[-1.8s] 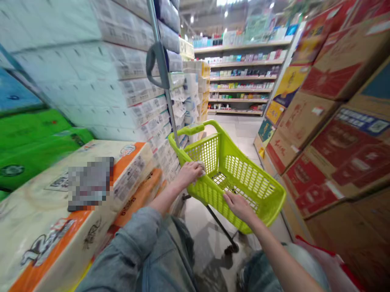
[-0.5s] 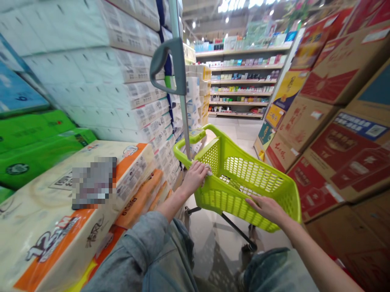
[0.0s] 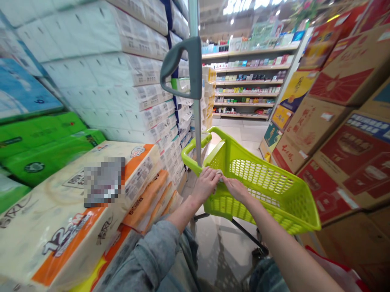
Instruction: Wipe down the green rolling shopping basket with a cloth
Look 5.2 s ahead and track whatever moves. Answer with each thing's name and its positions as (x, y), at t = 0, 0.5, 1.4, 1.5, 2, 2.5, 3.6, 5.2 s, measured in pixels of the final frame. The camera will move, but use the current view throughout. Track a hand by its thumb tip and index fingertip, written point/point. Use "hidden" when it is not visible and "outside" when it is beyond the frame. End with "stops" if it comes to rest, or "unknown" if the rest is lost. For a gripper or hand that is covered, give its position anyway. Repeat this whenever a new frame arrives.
white patterned cloth: (218, 175) (223, 181) (203, 168) (205, 167) (202, 161) (209, 162) hidden hidden
left hand: (219, 182)/(223, 175) (212, 193)/(220, 185) (203, 172)/(200, 166) (205, 170)/(200, 166) (199, 154)/(200, 162) (207, 160)/(207, 160) unknown
right hand: (223, 177)/(219, 182) (232, 179)/(230, 188) (232, 180)/(231, 190) (232, 180)/(231, 190) (231, 180)/(230, 188) (231, 180)/(230, 187) (217, 173)/(213, 177) (220, 174)/(217, 180)

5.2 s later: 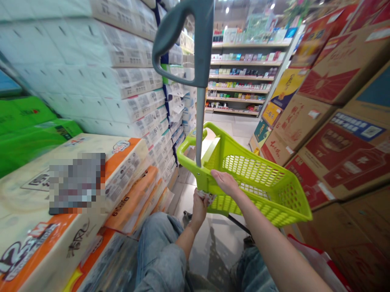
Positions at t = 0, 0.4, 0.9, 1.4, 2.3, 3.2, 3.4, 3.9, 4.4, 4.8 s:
green rolling shopping basket: (240, 176) (240, 176) (243, 179) (245, 180) (245, 185) (244, 186) (244, 186) (241, 182) (238, 166) (225, 165)
white patterned cloth: hidden (201, 186) (200, 164) (206, 154) (203, 151) (197, 154) (200, 162) (202, 161) (227, 164) (224, 186)
right hand: (212, 171)/(209, 177) (212, 172)/(209, 177) (211, 173)/(208, 179) (211, 173)/(209, 179) (211, 176)/(208, 182) (210, 179)/(211, 189) (211, 179)/(212, 189) (212, 176)/(213, 187) (230, 172)/(228, 179) (236, 171)/(232, 178)

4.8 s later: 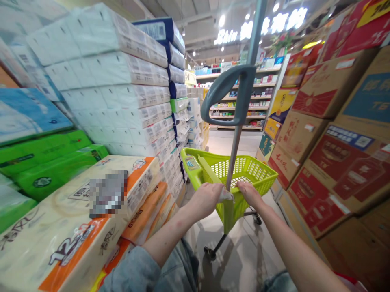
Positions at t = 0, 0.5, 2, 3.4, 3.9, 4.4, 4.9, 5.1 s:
white patterned cloth: (225, 195) (222, 196) hidden (206, 181) (215, 173) (214, 174) (213, 167) (214, 167)
left hand: (217, 198)/(224, 191) (216, 200)/(220, 193) (222, 187)/(219, 193) (219, 182)/(216, 186) (214, 172)/(217, 168) (217, 172)/(217, 175) (208, 159)/(206, 165) (209, 160)/(208, 166)
right hand: (238, 183)/(235, 190) (231, 180)/(221, 181) (243, 178)/(235, 189) (249, 179)/(241, 190) stops

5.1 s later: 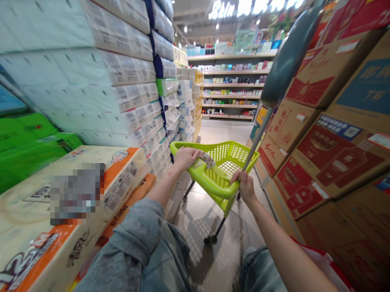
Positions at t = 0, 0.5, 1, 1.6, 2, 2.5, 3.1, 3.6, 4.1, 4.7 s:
white patterned cloth: (206, 159) (211, 165) (214, 164) (217, 168) (210, 161) (204, 159) (196, 159) (210, 167) (212, 168) (207, 161)
left hand: (201, 151)/(199, 157) (208, 164)/(211, 165) (213, 162)/(211, 165) (212, 166)/(217, 164) (207, 154)/(207, 159) (199, 152)/(198, 159) (189, 171)/(191, 158) (201, 187)/(213, 174) (206, 180)/(210, 170) (199, 169)/(204, 160)
right hand: (244, 172)/(234, 182) (257, 174)/(241, 177) (240, 180)/(242, 163) (222, 179)/(228, 188) (223, 181)/(229, 189) (226, 182)/(232, 192) (227, 181)/(234, 192) (225, 181)/(232, 190) (226, 180)/(233, 190) (228, 182)/(235, 191)

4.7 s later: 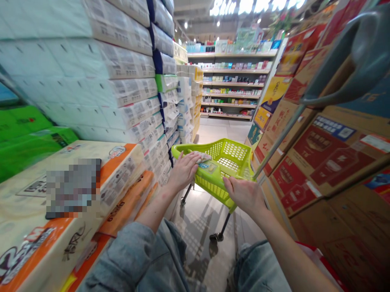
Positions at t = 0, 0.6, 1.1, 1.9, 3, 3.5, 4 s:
green rolling shopping basket: (216, 166) (217, 166) (217, 166) (223, 168) (224, 168) stops
white patterned cloth: (205, 158) (186, 152) hidden hidden (200, 181) (210, 173) (203, 174)
left hand: (196, 166)/(202, 157) (182, 152)/(184, 149) (196, 159)/(195, 163) (195, 164)/(194, 168) (206, 166)/(201, 174) (199, 186)/(203, 171) (201, 172)/(206, 168)
right hand: (225, 179)/(232, 188) (230, 180)/(237, 190) (239, 180)/(244, 189) (254, 181)/(261, 193) (234, 166)/(231, 167) (240, 166)/(237, 168) (239, 165)/(235, 169)

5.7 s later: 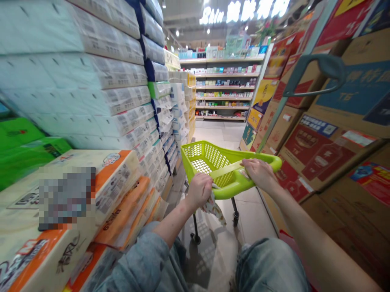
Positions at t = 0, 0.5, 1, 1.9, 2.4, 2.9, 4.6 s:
green rolling shopping basket: (219, 169) (214, 172) (214, 172) (214, 173) stops
white patterned cloth: (212, 204) (218, 208) (214, 189) (211, 187) (227, 167) (230, 177) hidden
left hand: (212, 180)/(212, 190) (225, 190)/(224, 193) (208, 186)/(214, 181) (211, 174)/(213, 173) (224, 170)/(226, 166) (225, 182)/(227, 185) unknown
right hand: (243, 160)/(240, 166) (233, 165)/(236, 174) (234, 164)/(236, 173) (236, 164)/(238, 176) (238, 162)/(236, 169) (244, 156)/(243, 157) (257, 159)/(255, 161)

